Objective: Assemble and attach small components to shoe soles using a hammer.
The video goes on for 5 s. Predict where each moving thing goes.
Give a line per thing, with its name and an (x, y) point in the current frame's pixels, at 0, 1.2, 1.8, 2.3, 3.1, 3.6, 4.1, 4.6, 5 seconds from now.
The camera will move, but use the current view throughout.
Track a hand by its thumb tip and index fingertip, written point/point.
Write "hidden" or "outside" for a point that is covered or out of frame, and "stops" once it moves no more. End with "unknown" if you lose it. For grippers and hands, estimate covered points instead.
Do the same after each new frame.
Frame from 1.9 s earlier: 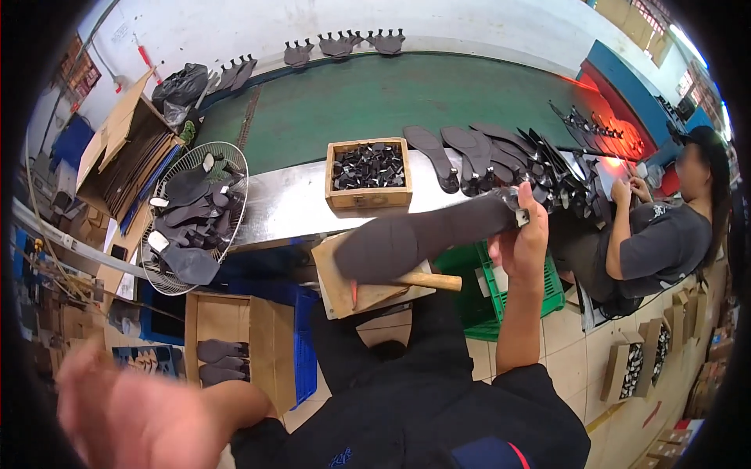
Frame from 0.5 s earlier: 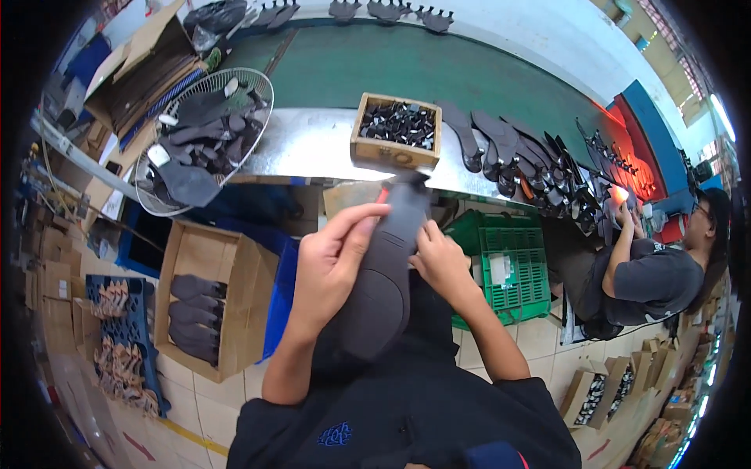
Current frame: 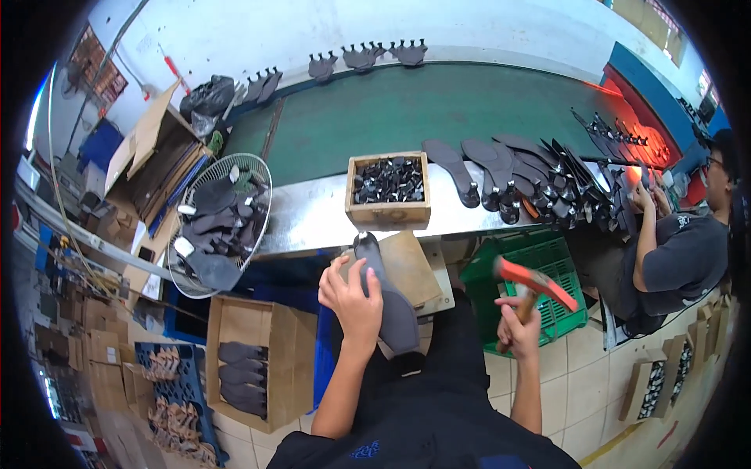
red-headed hammer with wooden handle: (530, 295) (478, 257) (469, 277) (427, 233) (367, 243) (412, 239) (409, 227) (402, 233) (398, 251)
dark heeled shoe sole: (387, 295) (366, 294) (366, 294) (388, 295) (398, 311) (420, 305) (420, 302) (407, 320) (408, 314)
small black heel tip: hidden (410, 280) (395, 298) (401, 251) hidden hidden hidden hidden (387, 261)
left hand: (370, 271)/(364, 258) (400, 291)/(363, 246) (388, 316)/(349, 271) (386, 251)/(363, 219) (371, 260)/(366, 249) (403, 261)/(399, 245) (404, 254)/(398, 242) (388, 263)/(381, 252) (393, 269)/(385, 257)
right hand: (503, 306)/(497, 305) (417, 288)/(415, 269) (408, 311)/(408, 287) (408, 258)/(403, 246) (381, 264)/(376, 251) (415, 250)/(407, 241) (414, 236)/(406, 226) (404, 248)/(398, 233) (403, 261)/(395, 245)

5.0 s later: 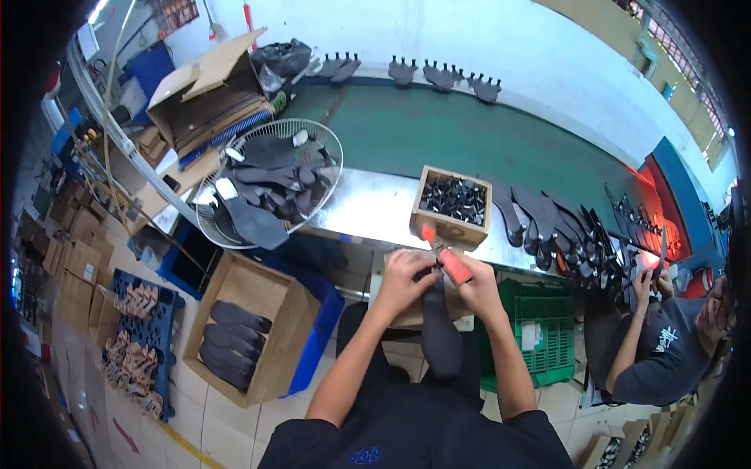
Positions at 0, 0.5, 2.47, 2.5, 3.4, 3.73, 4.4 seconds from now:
red-headed hammer with wooden handle: (451, 261) (443, 261) (478, 286) (484, 278) (446, 295) stops
dark heeled shoe sole: (439, 322) (437, 319) (432, 333) (434, 326) (439, 462) (445, 468) (450, 433)
small black heel tip: (435, 269) (421, 270) (431, 282) (432, 276) (483, 430) (490, 438) (477, 385)
left hand: (437, 278)/(432, 265) (434, 274)/(430, 259) (430, 291)/(429, 266) (432, 292)/(433, 273) (462, 438)/(475, 441) (465, 451)/(476, 451) (471, 397)/(484, 410)
right hand: (451, 272)/(449, 256) (447, 274)/(443, 259) (472, 308)/(470, 291) (480, 305)/(481, 283) (482, 432)/(478, 414) (484, 442)/(483, 420) (493, 390)/(460, 377)

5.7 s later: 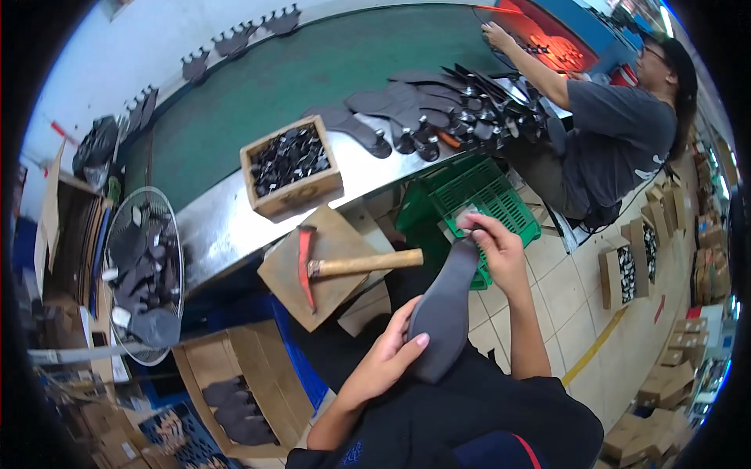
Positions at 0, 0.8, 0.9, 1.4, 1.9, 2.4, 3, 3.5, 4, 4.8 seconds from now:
red-headed hammer with wooden handle: (343, 266) (343, 266) (343, 266) (417, 244) (482, 238) (423, 199) (413, 227) (397, 226) (312, 208) (314, 208)
dark heeled shoe sole: (446, 307) (496, 227) stops
dark heeled shoe sole: (349, 125) (354, 104) (368, 112) (327, 299) (319, 279) (319, 279) (319, 279) (319, 279) (354, 292) (350, 294)
small black heel tip: hidden hidden hidden hidden hidden (287, 187) (351, 281) (350, 270) (308, 243) (309, 243)
left hand: (428, 341)/(425, 301) (366, 128)/(363, 118) (331, 118)/(335, 105) (279, 242)/(274, 229) (289, 181)/(291, 179) (280, 193)/(285, 186) (345, 296)/(336, 268) (343, 271)/(318, 250) (316, 246)/(303, 239) (316, 251)/(312, 239)
right hand: (479, 230)/(470, 217) (470, 249)/(474, 235) (447, 256)/(452, 236) (418, 274)/(432, 277) (464, 246)/(467, 265) (387, 220)/(378, 214) (364, 286)/(363, 273) (365, 274)/(358, 264) (316, 237)/(310, 228) (340, 256)/(321, 216)

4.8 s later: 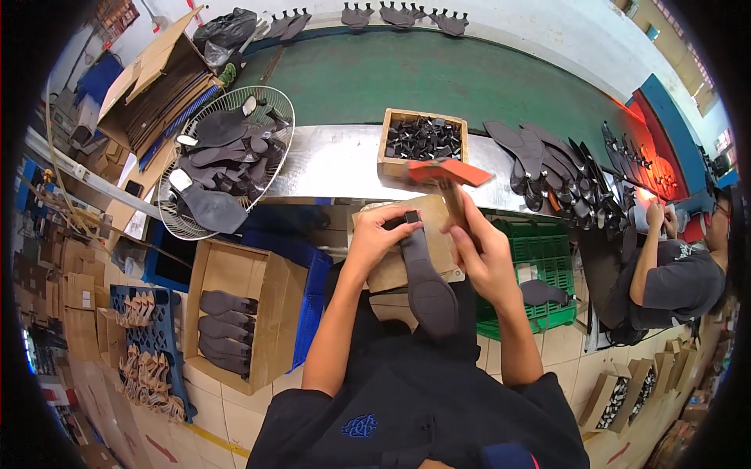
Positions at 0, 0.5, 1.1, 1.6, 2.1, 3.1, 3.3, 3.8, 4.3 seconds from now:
red-headed hammer with wooden handle: (451, 190) (502, 244) (477, 217) (440, 257) stops
dark heeled shoe sole: (426, 278) (426, 273) (428, 294) (433, 399) (443, 433) (415, 255) (204, 153) (221, 202) (221, 202)
small black heel tip: (412, 217) (415, 217) (425, 251) (459, 348) (492, 397) hidden hidden hidden hidden
left hand: (415, 227)/(416, 215) (420, 238)/(400, 188) (418, 269)/(422, 255) (453, 369)/(462, 370) (471, 418)/(481, 416) (387, 263)/(380, 231) (177, 178)/(155, 171) (350, 187)/(341, 158) (530, 199)/(539, 181)
right hand: (448, 240)/(452, 200) (476, 273)/(478, 240) (476, 254)/(475, 222) (467, 359)/(448, 333) (491, 409)/(481, 382) (549, 266)/(549, 252) (580, 227)/(581, 221) (557, 152)/(563, 157) (558, 178)/(562, 175)

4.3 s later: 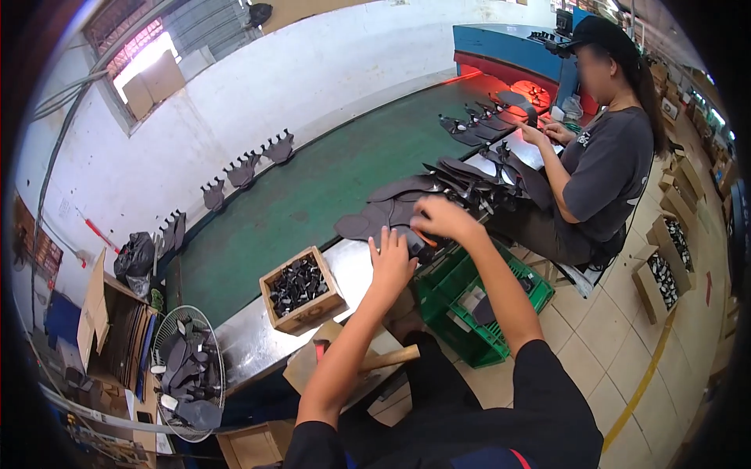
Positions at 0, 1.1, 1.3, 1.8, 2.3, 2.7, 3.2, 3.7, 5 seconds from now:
red-headed hammer with wooden handle: (373, 361) (373, 361) (373, 361) (373, 361) (373, 361) (421, 331) (484, 327) (381, 307) (349, 328)
dark heeled shoe sole: (405, 217) (202, 229) (138, 316) hidden hidden hidden hidden hidden hidden
dark heeled shoe sole: hidden hidden hidden (375, 219) (261, 405) (332, 392) (314, 369) stops
small black heel tip: hidden hidden hidden hidden hidden hidden hidden (337, 363) (335, 384)
left hand: (408, 256)/(403, 237) (171, 211)/(180, 197) (146, 308)/(141, 299) (181, 354)/(157, 341) (293, 397)/(251, 399) (292, 347)/(279, 340) (281, 302)/(280, 298) (331, 375)/(332, 368) (352, 386)/(320, 380)
right hand: (417, 219)/(421, 210) (235, 205)/(223, 200) (296, 231)/(296, 207) (365, 204)/(372, 209) (334, 392)/(309, 343) (428, 362)/(432, 355) (470, 351)/(471, 361) (361, 362)/(352, 353) (340, 381)/(337, 375)

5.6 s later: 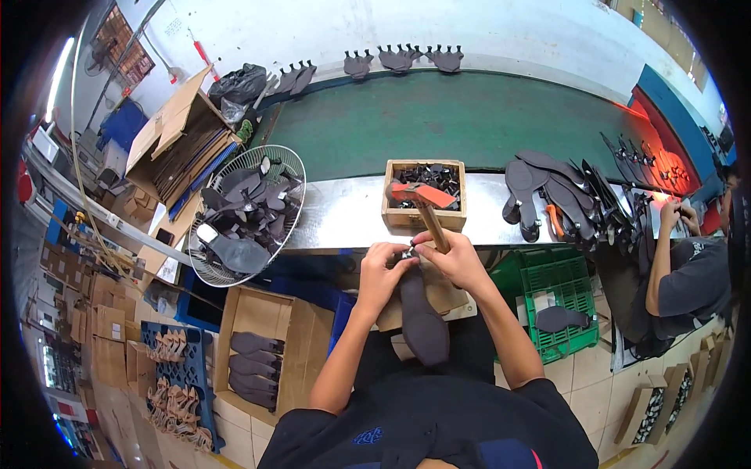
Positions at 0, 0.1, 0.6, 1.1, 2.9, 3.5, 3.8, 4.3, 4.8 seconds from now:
red-headed hammer with wooden handle: (427, 211) (417, 221) (398, 260) (438, 227) (425, 293) (425, 293) (425, 293) (425, 293) (528, 329)
dark heeled shoe sole: (419, 311) (424, 317) (429, 325) (427, 319) (432, 421) (326, 284) (267, 213) stops
dark heeled shoe sole: (522, 196) (522, 196) (522, 196) (522, 196) (522, 196) (522, 196) (538, 191) (319, 281) (416, 304)
small black heel tip: (410, 252) (409, 259) (410, 262) (412, 265) (449, 375) hidden hidden hidden hidden
left hand: (412, 261)/(403, 250) (415, 268)/(405, 257) (415, 275)/(406, 263) (416, 274)/(411, 262) (451, 394)/(463, 400) (306, 269)/(302, 253) (273, 238)/(245, 219) (329, 285)/(328, 266) (411, 278)/(391, 250)
right hand: (417, 248)/(417, 242) (414, 252)/(414, 245) (422, 271)/(416, 259) (441, 277)/(441, 239) (455, 377)/(437, 375) (523, 230)/(535, 222) (539, 199)/(539, 205) (414, 308)/(435, 259) (515, 343)/(524, 327)

